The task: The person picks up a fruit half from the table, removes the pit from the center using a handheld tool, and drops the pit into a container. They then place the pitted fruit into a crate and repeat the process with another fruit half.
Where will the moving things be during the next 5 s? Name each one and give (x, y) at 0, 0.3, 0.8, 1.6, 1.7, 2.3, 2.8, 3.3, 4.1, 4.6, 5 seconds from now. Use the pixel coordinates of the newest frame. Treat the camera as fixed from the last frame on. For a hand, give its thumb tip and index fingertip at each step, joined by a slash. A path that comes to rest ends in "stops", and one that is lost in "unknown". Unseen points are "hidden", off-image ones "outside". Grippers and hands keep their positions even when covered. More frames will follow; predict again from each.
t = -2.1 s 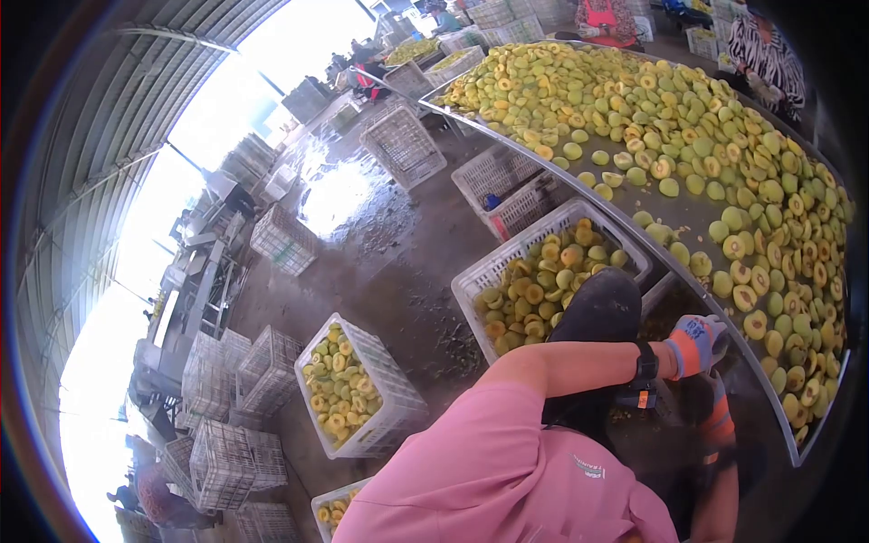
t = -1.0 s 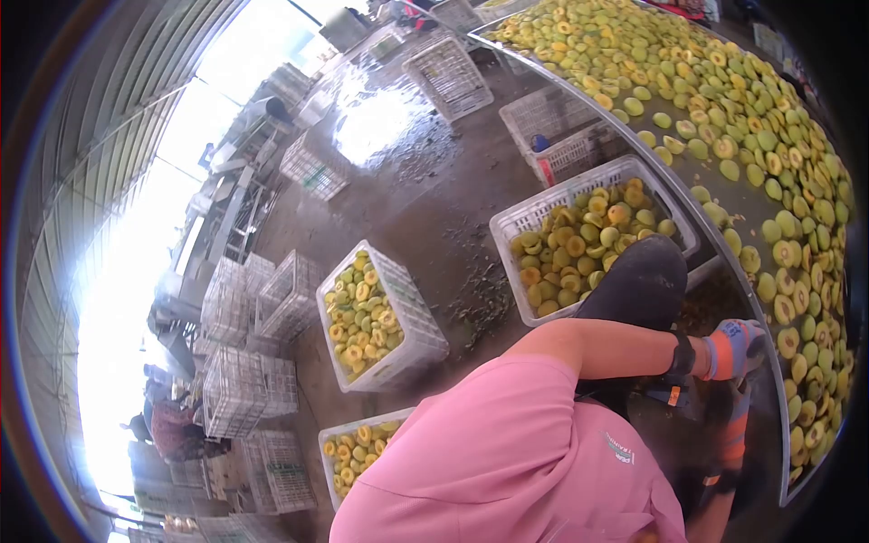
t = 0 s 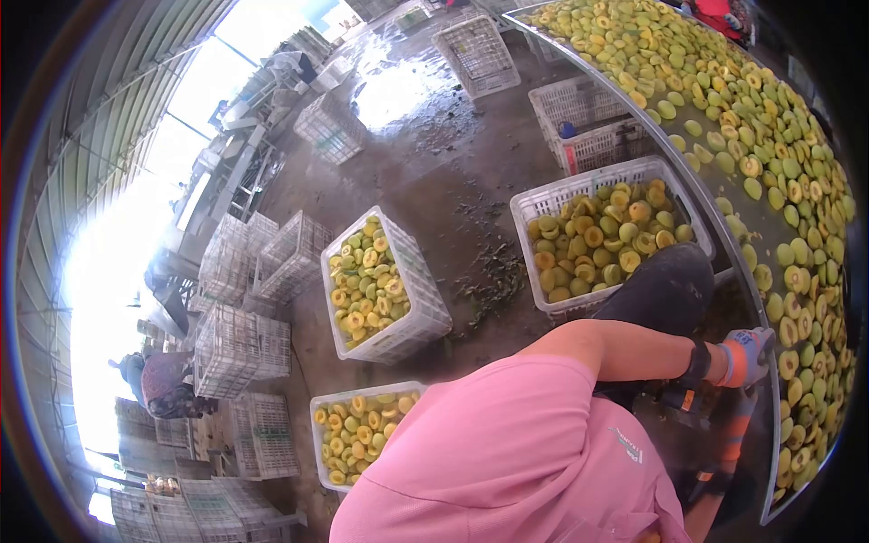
yellow-green fruit half: hidden hidden hidden (793, 362) (800, 369) (782, 410) (774, 400) (765, 389) (745, 398) (754, 401) (759, 416)
handheld pitting tool: hidden hidden hidden (784, 416) (791, 422) (778, 430) (749, 417) (750, 413) (737, 409) (730, 421) (738, 435)
left hand: (761, 370)/(767, 339) (764, 372)/(768, 352) (761, 381)/(760, 367) (802, 342)/(807, 350) (812, 337)/(814, 356) (795, 402)/(798, 405) (772, 397)/(776, 402) (766, 391)/(772, 394) (767, 392)/(764, 400) (759, 408)/(756, 404) (761, 423)/(759, 420)
right hand: (726, 389)/(727, 380) (727, 393)/(729, 382) (731, 401)/(729, 391) (774, 407)/(780, 398) (782, 418)/(787, 403) (745, 447)/(760, 423) (732, 417)/(735, 411) (733, 397)/(731, 395) (717, 415)/(723, 408) (713, 415)/(714, 411) (720, 431)/(724, 420)

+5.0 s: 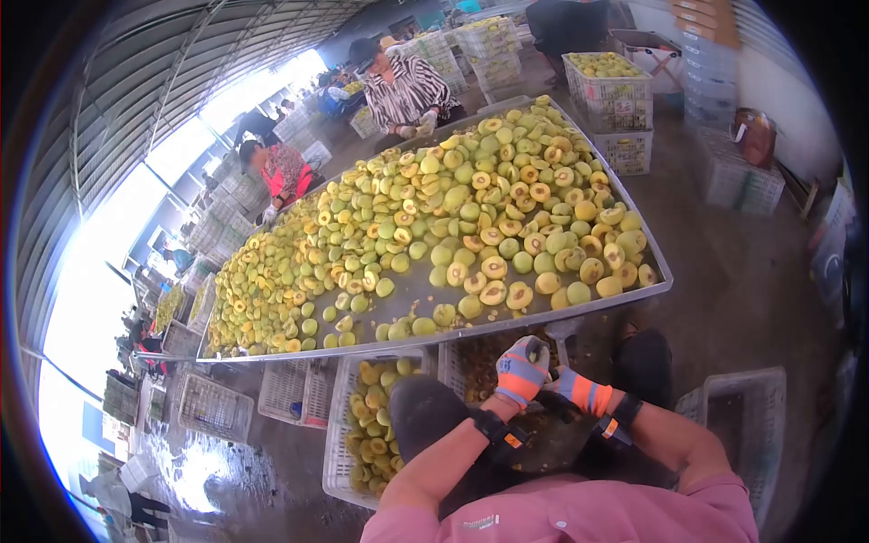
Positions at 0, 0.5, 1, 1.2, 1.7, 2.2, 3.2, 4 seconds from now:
yellow-green fruit half: (536, 353) (553, 342) (557, 347) (555, 338) hidden hidden (534, 358) (536, 354)
left hand: (543, 350)/(542, 351) (561, 342)/(554, 339) (564, 347)/(559, 339) (564, 339)/(558, 333) (564, 350)/(550, 335) (554, 353)/(543, 338) (543, 363)/(543, 356) (540, 345)/(548, 341)
right hand: (536, 401)/(530, 394) (559, 388)/(549, 383) (557, 380)/(550, 377) (560, 382)/(552, 383) (556, 378)/(545, 378) (550, 383)/(548, 385) (543, 392)/(538, 387) (543, 390)/(544, 390)

